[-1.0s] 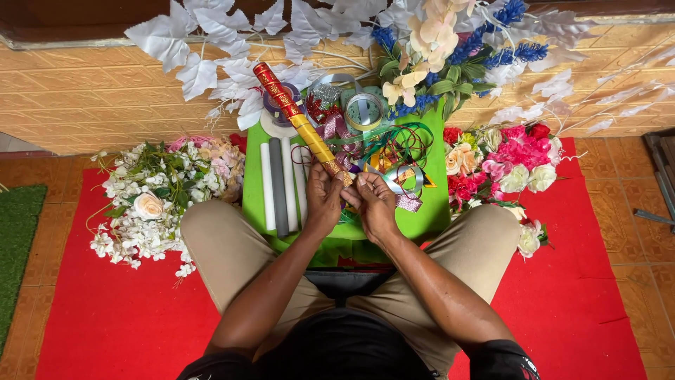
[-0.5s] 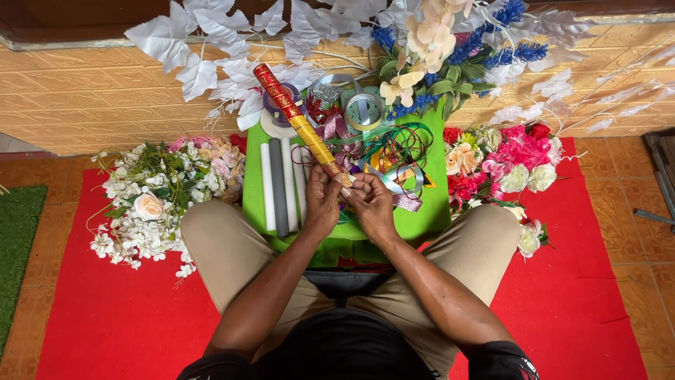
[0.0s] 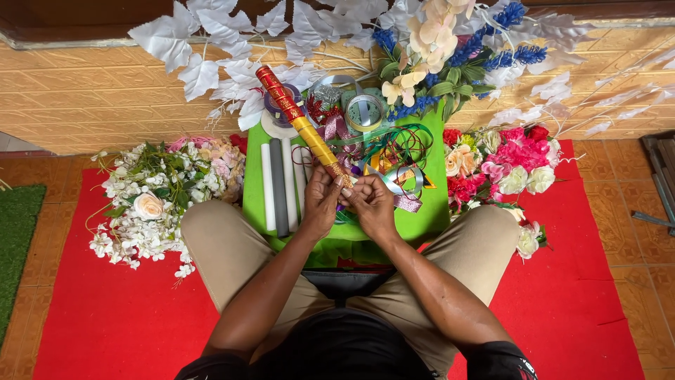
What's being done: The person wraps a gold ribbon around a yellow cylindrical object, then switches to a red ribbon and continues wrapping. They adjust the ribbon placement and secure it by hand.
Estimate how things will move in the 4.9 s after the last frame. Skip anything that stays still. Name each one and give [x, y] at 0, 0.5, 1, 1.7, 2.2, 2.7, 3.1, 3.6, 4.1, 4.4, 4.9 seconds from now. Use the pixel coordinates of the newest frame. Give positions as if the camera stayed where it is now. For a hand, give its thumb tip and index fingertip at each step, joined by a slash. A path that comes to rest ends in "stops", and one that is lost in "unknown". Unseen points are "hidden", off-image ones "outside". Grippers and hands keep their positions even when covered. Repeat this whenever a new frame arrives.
red and gold ribbon-wrapped cylinder: [303, 127] [301, 131] [303, 127] [305, 122] [375, 157] [376, 158] [376, 158] [371, 157] [312, 129] stops
left hand: [341, 176]/[338, 166] [341, 177]/[340, 166] [342, 178]/[342, 166] [339, 179]/[337, 166] [365, 218]/[373, 199] [363, 214]/[370, 195] [365, 219]/[371, 198] [365, 219]/[370, 198] [343, 183]/[336, 169] stops
right hand: [346, 191]/[354, 183] [344, 192]/[356, 186] [347, 189]/[352, 183] [354, 183]/[352, 183] [367, 177]/[364, 162] [363, 179]/[366, 167] [363, 178]/[366, 167] [363, 176]/[364, 163] [351, 190]/[351, 189] [348, 194]/[346, 189] [351, 187]/[347, 186]

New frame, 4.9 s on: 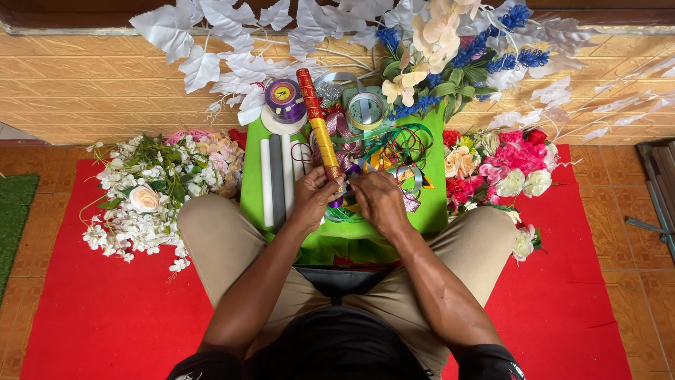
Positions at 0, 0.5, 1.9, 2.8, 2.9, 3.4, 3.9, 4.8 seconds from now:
red and gold ribbon-wrapped cylinder: [319, 128] [316, 129] [309, 123] [316, 124] [314, 123] [314, 124] [304, 123] [311, 122]
right hand: [352, 184]/[348, 183] [347, 187]/[341, 188] [349, 186]/[345, 183] [349, 189]/[342, 187] [348, 189]/[341, 187] [346, 197]/[338, 185] [350, 191]/[342, 180] [354, 182]/[354, 187]

